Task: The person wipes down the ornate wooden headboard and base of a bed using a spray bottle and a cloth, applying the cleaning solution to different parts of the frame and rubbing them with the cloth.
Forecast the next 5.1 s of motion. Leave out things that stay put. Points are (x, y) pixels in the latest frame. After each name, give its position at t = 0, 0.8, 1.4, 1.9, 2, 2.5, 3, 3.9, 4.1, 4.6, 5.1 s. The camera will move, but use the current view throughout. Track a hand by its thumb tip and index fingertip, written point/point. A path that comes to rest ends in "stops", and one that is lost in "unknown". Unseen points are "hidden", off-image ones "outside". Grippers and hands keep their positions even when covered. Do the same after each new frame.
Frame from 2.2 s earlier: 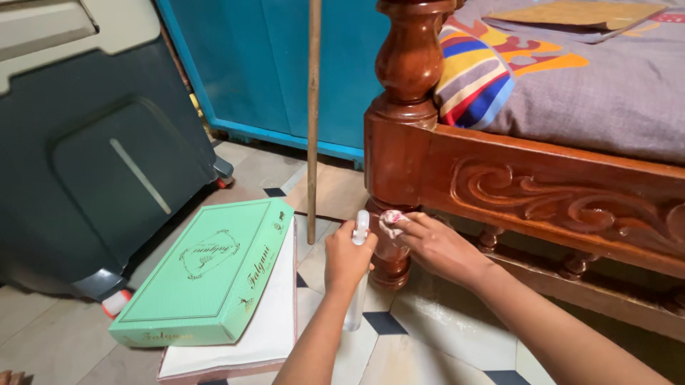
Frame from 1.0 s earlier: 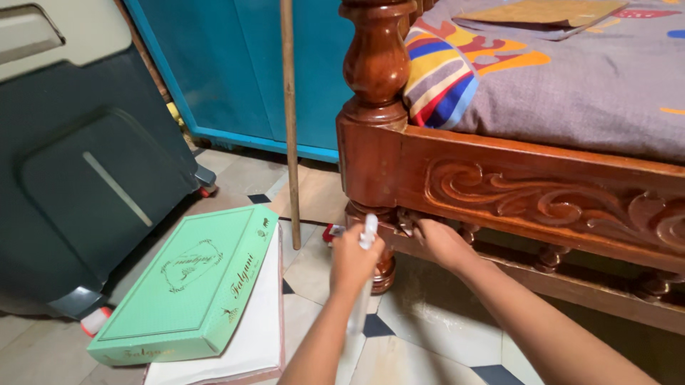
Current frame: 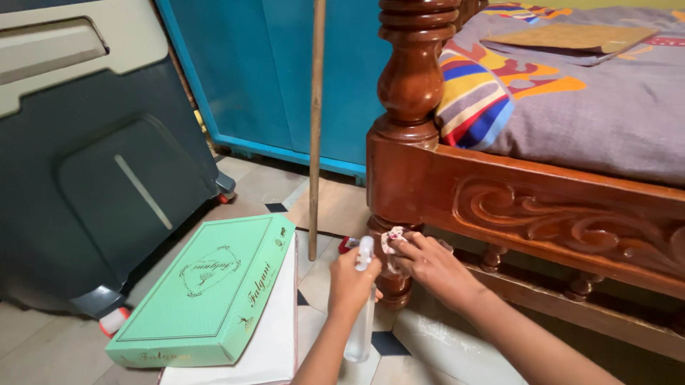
clear plastic spray bottle: (364, 305) (379, 270) (359, 264) (334, 254) (339, 251) (363, 240) (366, 233) (346, 231) (346, 236) (356, 248) (358, 260)
pink and white cloth: (394, 241) (415, 256) (399, 230) (401, 236) (404, 239) (449, 258) (404, 238) (396, 231) (405, 240) (392, 224) (408, 242)
left hand: (377, 261)/(377, 261) (386, 269)/(372, 263) (365, 268)/(354, 254) (342, 255)/(335, 244) (347, 251)/(339, 242) (371, 244)/(362, 234) (375, 236)/(365, 229) (356, 231)/(345, 219) (354, 237)/(345, 222) (345, 199)/(340, 197) (369, 216)/(365, 220)
right hand: (412, 273)/(393, 256) (412, 301)/(402, 292) (380, 252)/(369, 231) (391, 258)/(380, 236) (393, 261)/(380, 239) (422, 271)/(416, 263) (407, 269)/(391, 252) (388, 259)/(377, 238) (414, 271)/(397, 252) (397, 258)/(378, 234) (413, 275)/(400, 255)

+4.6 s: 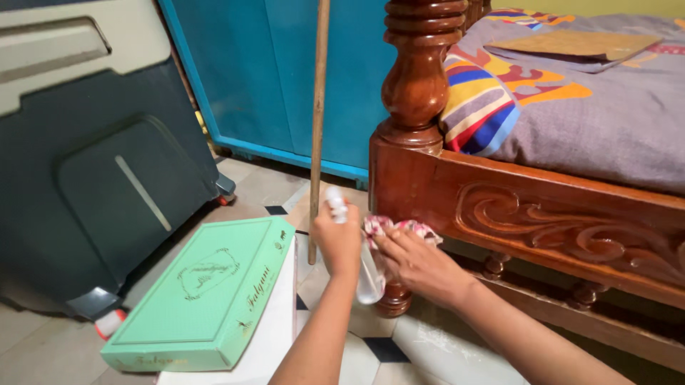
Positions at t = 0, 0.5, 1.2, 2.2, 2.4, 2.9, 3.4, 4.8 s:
clear plastic spray bottle: (362, 255) (363, 266) (370, 275) (377, 276) (370, 269) (361, 258) (344, 261) (390, 279)
pink and white cloth: (398, 230) (414, 249) (428, 268) (431, 266) (430, 264) (422, 252) (394, 237) (432, 249)
left hand: (351, 205)/(345, 203) (375, 222)/(371, 226) (383, 261)/(379, 262) (382, 280)/(374, 264) (376, 275)/(368, 257) (367, 262)/(360, 245) (353, 264)/(346, 243) (399, 281)/(392, 263)
right hand: (403, 265)/(384, 240) (419, 282)/(405, 261) (450, 284)/(436, 266) (455, 285)/(428, 260) (454, 288)/(431, 264) (418, 285)/(401, 268) (366, 254)/(361, 235) (439, 253)/(441, 247)

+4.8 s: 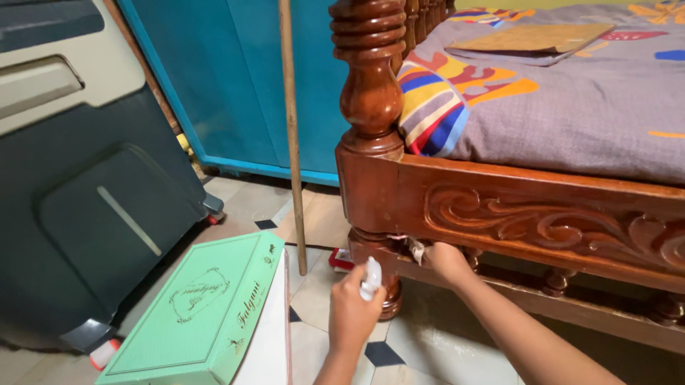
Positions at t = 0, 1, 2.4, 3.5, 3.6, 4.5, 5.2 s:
clear plastic spray bottle: (370, 284) (363, 289) (359, 281) (357, 235) (354, 226) (342, 224) (342, 232)
pink and white cloth: (415, 249) (411, 280) (390, 272) (394, 252) (394, 245) (377, 165) (382, 163)
left hand: (379, 285)/(371, 269) (371, 290)/(363, 272) (369, 282)/(360, 277) (367, 233)/(358, 234) (364, 224)/(359, 224) (361, 157)/(363, 163) (364, 175)/(363, 179)
right hand: (422, 252)/(424, 246) (424, 297)/(407, 276) (399, 304)/(386, 286) (409, 274)/(396, 257) (405, 270)/(396, 256) (398, 210)/(375, 172) (402, 196)/(374, 161)

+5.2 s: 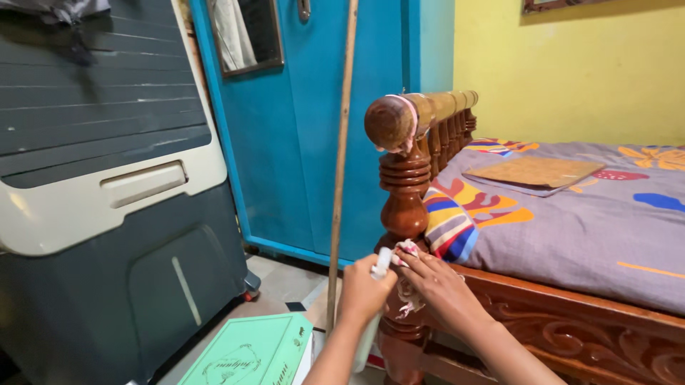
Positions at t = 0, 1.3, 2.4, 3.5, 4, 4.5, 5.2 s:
clear plastic spray bottle: (372, 315) (381, 336) (365, 324) (345, 327) (347, 360) (353, 352) (353, 350)
pink and white cloth: (407, 261) (428, 276) (418, 257) (416, 299) (391, 278) (411, 327) (411, 329)
left hand: (392, 270)/(391, 273) (390, 297)/(388, 305) (369, 279)/(369, 283) (352, 273)/(350, 277) (350, 310)/(352, 314) (360, 318)/(356, 323) (365, 314)/(362, 318)
right hand: (422, 290)/(401, 259) (440, 300)/(420, 272) (370, 256)/(369, 241) (397, 330)/(396, 314) (408, 311)/(390, 285) (412, 357)/(403, 334) (383, 352)/(382, 324)

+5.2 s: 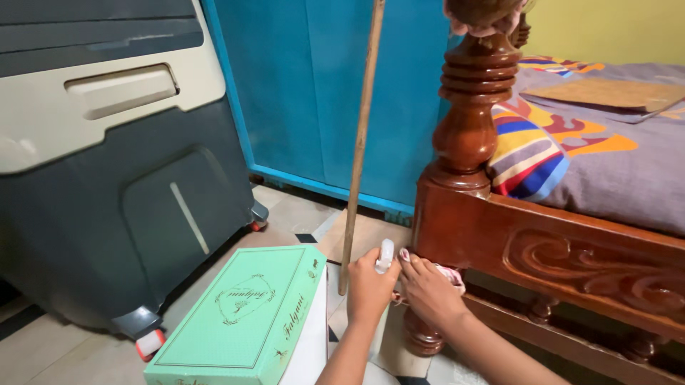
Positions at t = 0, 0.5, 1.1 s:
clear plastic spray bottle: (382, 294) (390, 314) (408, 311)
pink and white cloth: (441, 274) (448, 281) (460, 293)
left hand: (398, 257)/(393, 261) (399, 274)/(399, 273) (421, 289)/(418, 294)
right hand: (408, 296)/(408, 268) (453, 314)/(436, 284) (475, 319)/(457, 291)

